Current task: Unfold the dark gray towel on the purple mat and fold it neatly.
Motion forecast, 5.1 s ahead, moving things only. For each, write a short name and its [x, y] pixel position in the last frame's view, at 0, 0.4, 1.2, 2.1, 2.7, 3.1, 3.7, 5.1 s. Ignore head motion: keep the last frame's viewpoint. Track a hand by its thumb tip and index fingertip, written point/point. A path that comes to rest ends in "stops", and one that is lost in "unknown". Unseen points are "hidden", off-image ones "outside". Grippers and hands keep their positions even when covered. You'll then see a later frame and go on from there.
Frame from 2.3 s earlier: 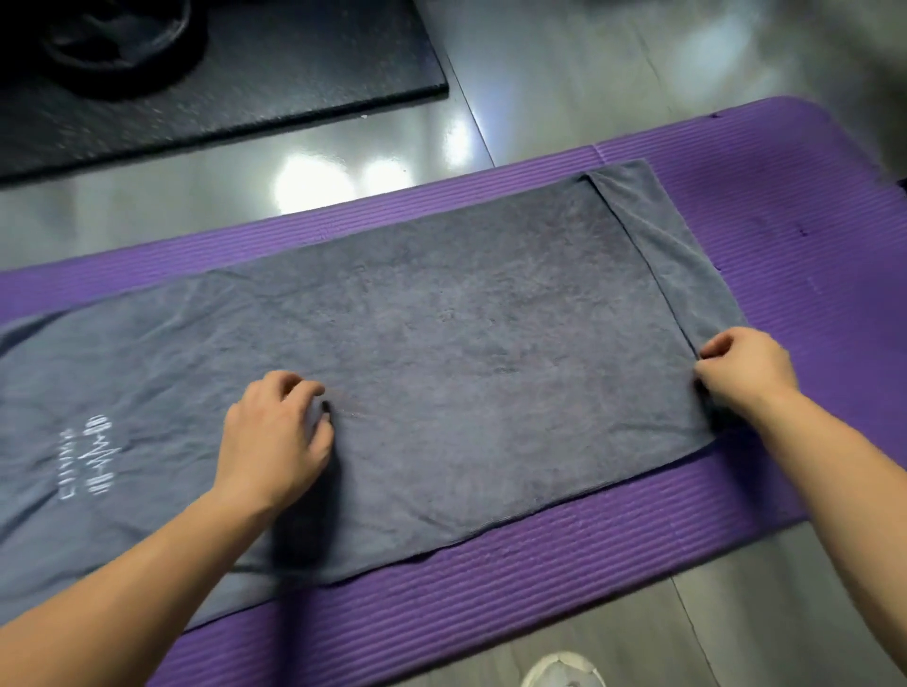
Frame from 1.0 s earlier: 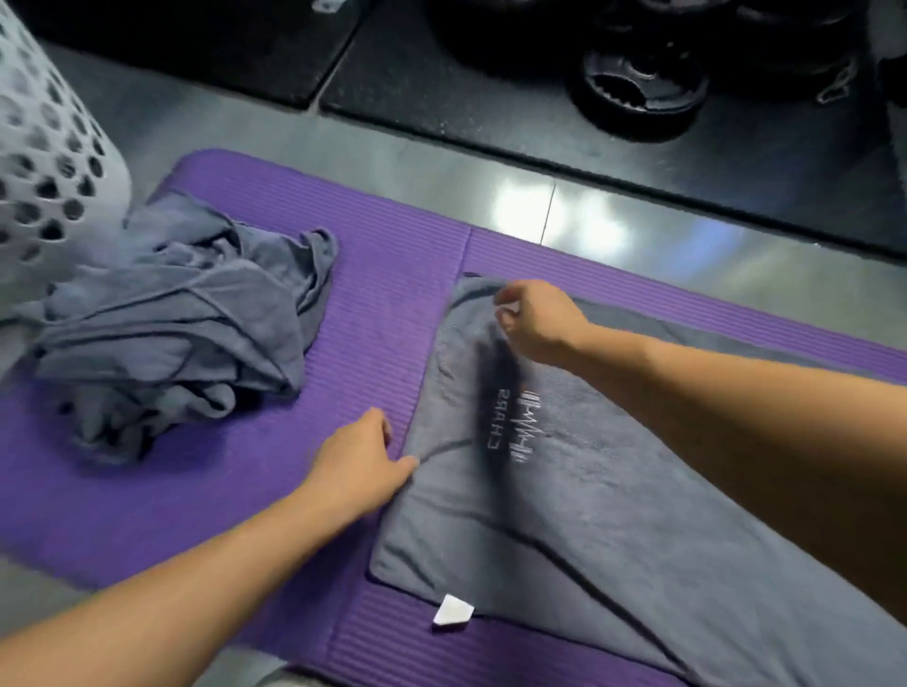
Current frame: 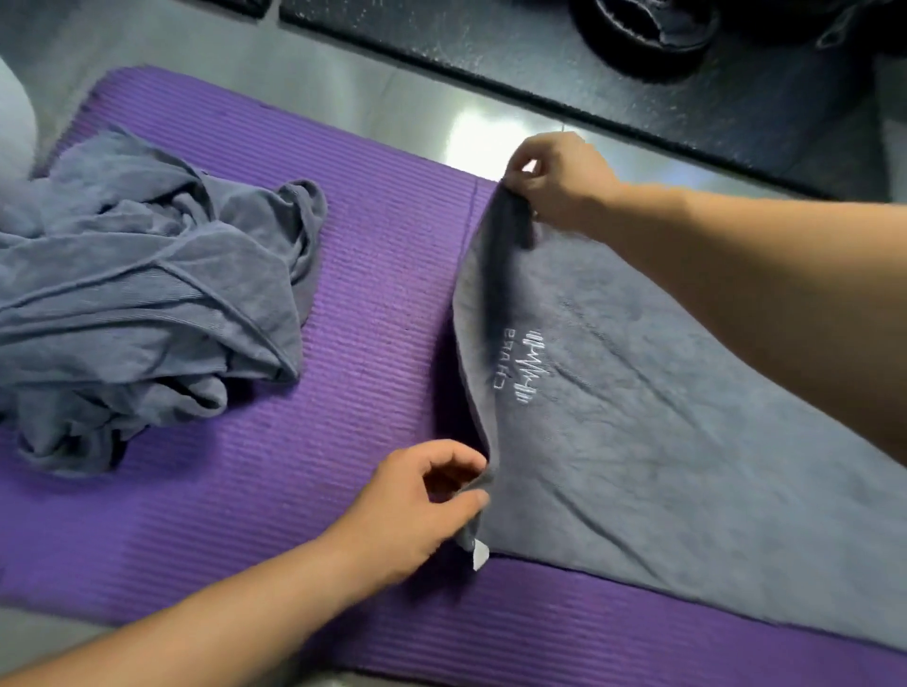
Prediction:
dark gray towel with white logo: [680, 432] [835, 464] [854, 482] [777, 483] [850, 493] [835, 492] [851, 482] outside
left hand: [485, 498]/[491, 481] outside outside outside/[900, 395] [784, 307]/[775, 299] [795, 309]/[779, 313] [791, 368]/[741, 354] [790, 575]/[789, 571]
right hand: [512, 178]/[508, 182] outside outside outside outside outside outside [834, 338]/[813, 322]

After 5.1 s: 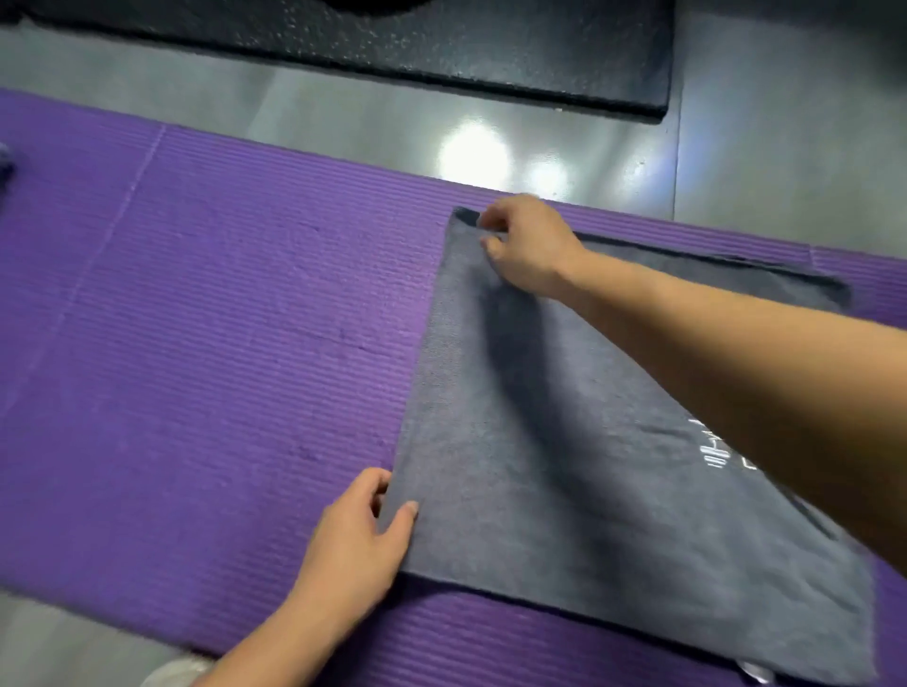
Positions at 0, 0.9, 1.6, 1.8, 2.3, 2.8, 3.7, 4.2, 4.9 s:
dark gray towel with white logo: [624, 439] [493, 366] [597, 377] [594, 382] [594, 381] [592, 383] [560, 412] [592, 407] [589, 402]
left hand: [414, 507]/[406, 500] [305, 454]/[291, 447] [700, 575]/[681, 563] [708, 577]/[677, 569] [707, 519]/[676, 509] [521, 328]/[486, 291] [398, 325]/[338, 321] [430, 405]/[383, 381] [522, 385]/[532, 335]
right hand: [486, 235]/[479, 223] [412, 118]/[390, 115] [717, 214]/[685, 199] [717, 228]/[681, 209] [670, 277]/[696, 235] [665, 507]/[714, 476] [718, 453]/[756, 436] [762, 386]/[792, 361] [613, 377]/[626, 325]

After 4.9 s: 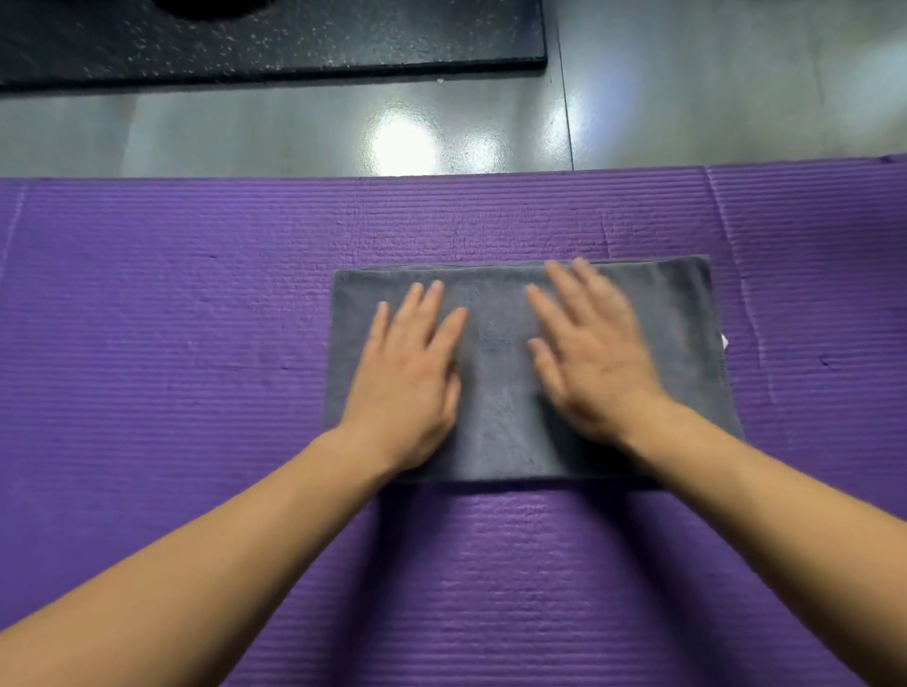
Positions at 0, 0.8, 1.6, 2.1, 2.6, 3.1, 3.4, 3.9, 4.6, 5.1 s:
dark gray towel with white logo: [524, 368] [524, 368] [524, 368] [526, 367] [524, 353] [526, 311] stops
left hand: [448, 368]/[451, 316] [468, 384]/[448, 332] [467, 493]/[455, 457] [462, 493]/[453, 450] [450, 438]/[445, 432] [439, 275]/[425, 276] [449, 262]/[423, 273] [460, 266]/[419, 273] [344, 284]/[327, 292] [474, 332]/[475, 291]
right hand: [535, 340]/[541, 285] [565, 380]/[583, 325] [607, 483]/[614, 460] [626, 445]/[632, 443] [652, 441]/[653, 433] [635, 256]/[625, 250] [623, 260]/[629, 266] [499, 318]/[509, 283] [499, 318]/[514, 265] [501, 327]/[511, 268]

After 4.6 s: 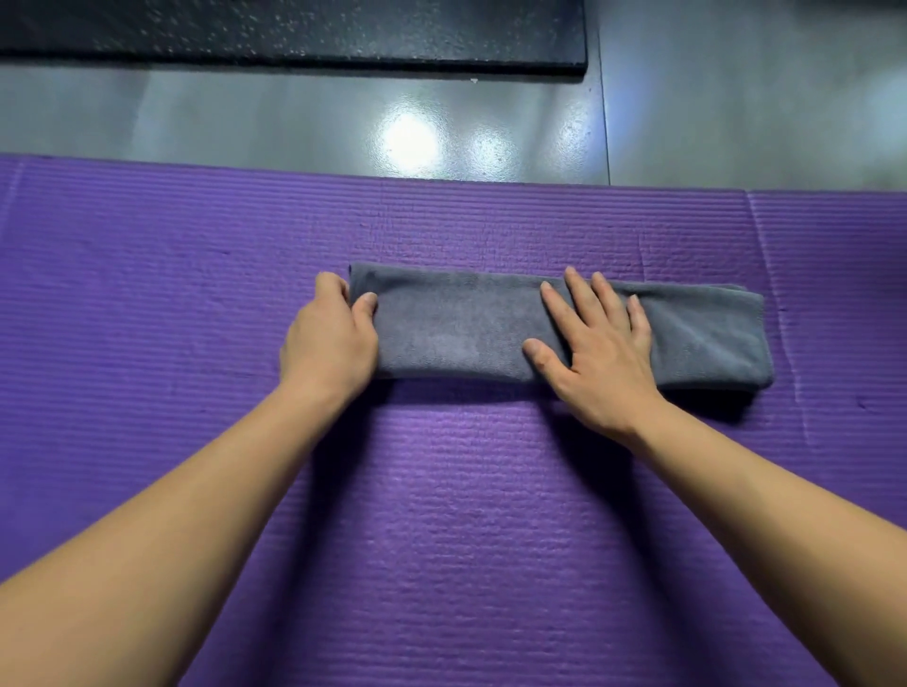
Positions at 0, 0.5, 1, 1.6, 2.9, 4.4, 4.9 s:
dark gray towel with white logo: [556, 330] [557, 332] [557, 332] [558, 333] [638, 331] [653, 385] [613, 374]
left hand: [367, 293]/[348, 299] [505, 353]/[505, 307] [505, 361]/[493, 304] [395, 338]/[337, 302] [614, 384]/[583, 306] [615, 464]/[585, 304] [612, 369]/[565, 395]
right hand: [532, 341]/[546, 283] [533, 350]/[543, 285] [657, 348]/[676, 293] [532, 355]/[532, 310] [607, 366]/[603, 310] [669, 447]/[651, 414] [650, 351]/[635, 356]

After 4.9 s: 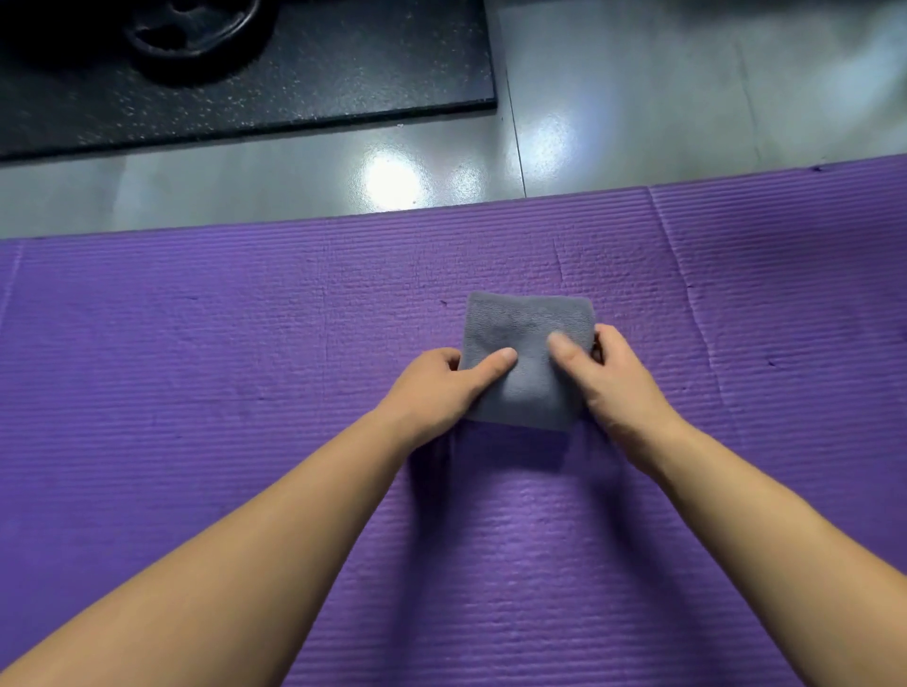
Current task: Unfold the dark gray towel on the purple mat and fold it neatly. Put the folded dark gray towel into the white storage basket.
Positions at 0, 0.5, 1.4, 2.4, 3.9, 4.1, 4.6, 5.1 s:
dark gray towel with white logo: [526, 360] [525, 362] outside hidden outside outside outside outside
left hand: [518, 354]/[492, 385] [521, 353]/[464, 350] unknown
right hand: [544, 334]/[552, 343] [534, 342]/[555, 359] outside/[134, 304] unknown

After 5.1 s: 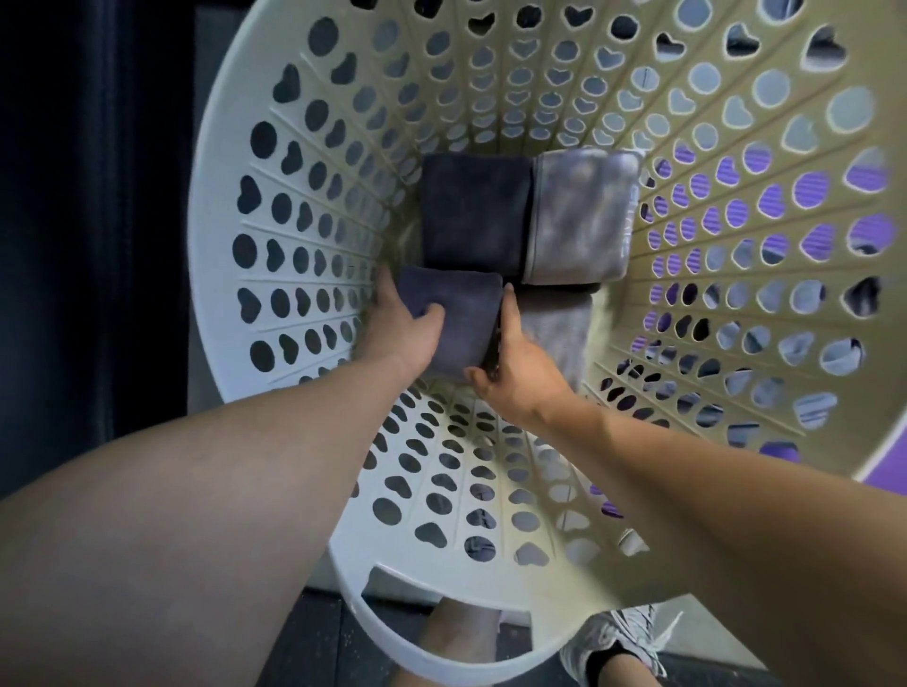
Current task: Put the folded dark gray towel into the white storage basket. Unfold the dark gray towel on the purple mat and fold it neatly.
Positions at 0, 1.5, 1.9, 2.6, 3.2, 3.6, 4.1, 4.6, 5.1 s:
dark gray towel with white logo: [448, 323] [474, 345] [474, 345] [474, 345] [474, 345] [474, 345] [474, 345] [474, 345] hidden
dark gray towel with white logo: [779, 388] [779, 388] [779, 388] [779, 388] [772, 401] outside outside outside outside
left hand: [431, 305]/[386, 267] [661, 256]/[620, 193] outside [808, 439]/[767, 407] [780, 414]/[762, 412] outside outside outside outside
right hand: [474, 366]/[515, 281] [809, 465]/[822, 378] outside outside [842, 402]/[860, 386] outside outside outside outside

